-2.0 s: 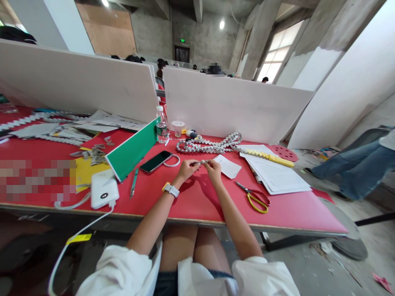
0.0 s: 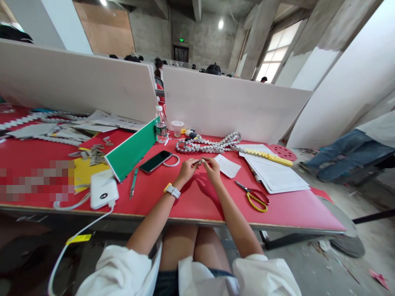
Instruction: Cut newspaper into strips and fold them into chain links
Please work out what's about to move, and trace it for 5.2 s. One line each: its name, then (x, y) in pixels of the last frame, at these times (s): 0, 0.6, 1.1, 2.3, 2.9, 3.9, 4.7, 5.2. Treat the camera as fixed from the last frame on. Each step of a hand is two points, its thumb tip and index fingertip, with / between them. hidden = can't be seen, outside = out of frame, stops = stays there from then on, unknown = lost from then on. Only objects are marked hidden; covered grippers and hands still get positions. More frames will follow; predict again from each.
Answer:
short folded paper chain piece: (201, 161) (202, 163) (203, 162) (202, 164) (190, 161) stops
newspaper strip: (228, 166) (228, 166) (228, 166) (228, 166) (219, 162) (199, 164) stops
left hand: (201, 162)/(203, 161) (204, 164)/(204, 163) (204, 164)/(203, 166) (202, 166)/(201, 169) (188, 157)/(184, 156) unknown
right hand: (205, 161)/(202, 158) (204, 161)/(203, 160) (204, 161)/(203, 162) (202, 162)/(202, 165) (221, 166)/(220, 166) (203, 162)/(201, 162) (202, 162)/(201, 164) (201, 163)/(200, 165)

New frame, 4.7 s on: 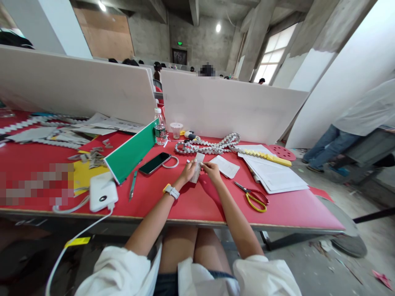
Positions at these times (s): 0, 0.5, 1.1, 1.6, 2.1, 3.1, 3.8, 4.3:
newspaper strip: (197, 168) (196, 167) (199, 168) (205, 171) (212, 166) (204, 162) (199, 164) (199, 164)
left hand: (197, 161)/(200, 163) (198, 162)/(197, 160) (200, 164)/(199, 166) (205, 169)/(202, 171) (203, 169)/(202, 170) (199, 166)/(203, 158) (197, 163)/(198, 160) (198, 163)/(197, 161)
right hand: (201, 163)/(199, 165) (200, 164)/(199, 166) (204, 162)/(205, 167) (209, 161)/(211, 161) (227, 157)/(228, 159) (202, 164)/(201, 163) (199, 165)/(199, 165) (198, 166)/(197, 165)

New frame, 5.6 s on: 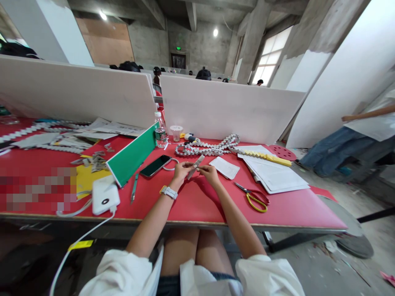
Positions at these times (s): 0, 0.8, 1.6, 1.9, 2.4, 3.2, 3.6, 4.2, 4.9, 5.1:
newspaper strip: (196, 167) (198, 167) (202, 165) (204, 166) (204, 168) (203, 175) (211, 170) (200, 165) stops
left hand: (197, 166)/(193, 164) (200, 167)/(198, 165) (203, 172)/(202, 172) (203, 173)/(202, 174) (204, 174)/(202, 174) (205, 172)/(205, 177) (207, 176)/(208, 179) (197, 167)/(196, 160) (199, 168)/(201, 167) (200, 169)/(203, 168)
right hand: (197, 169)/(196, 168) (202, 165)/(201, 166) (206, 163)/(206, 165) (209, 161)/(210, 164) (203, 164)/(204, 167) (210, 161)/(211, 165) (218, 159)/(217, 163) (209, 162)/(209, 164) (202, 167)/(201, 166) (204, 167)/(202, 163)

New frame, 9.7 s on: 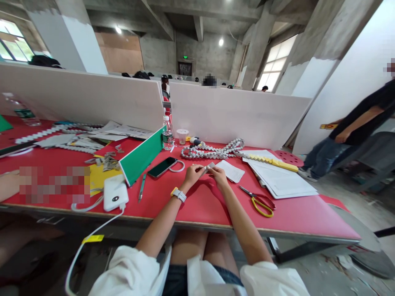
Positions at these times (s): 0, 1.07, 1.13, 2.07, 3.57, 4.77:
newspaper strip: (207, 169) (217, 168) (218, 169) (218, 168) (206, 171) (207, 168)
left hand: (204, 168)/(205, 169) (216, 180)/(216, 190) (217, 180)/(216, 189) (214, 176)/(216, 182) (204, 172)/(202, 179) (206, 173)/(204, 177)
right hand: (208, 167)/(207, 169) (212, 167)/(215, 172) (214, 167)/(216, 172) unknown

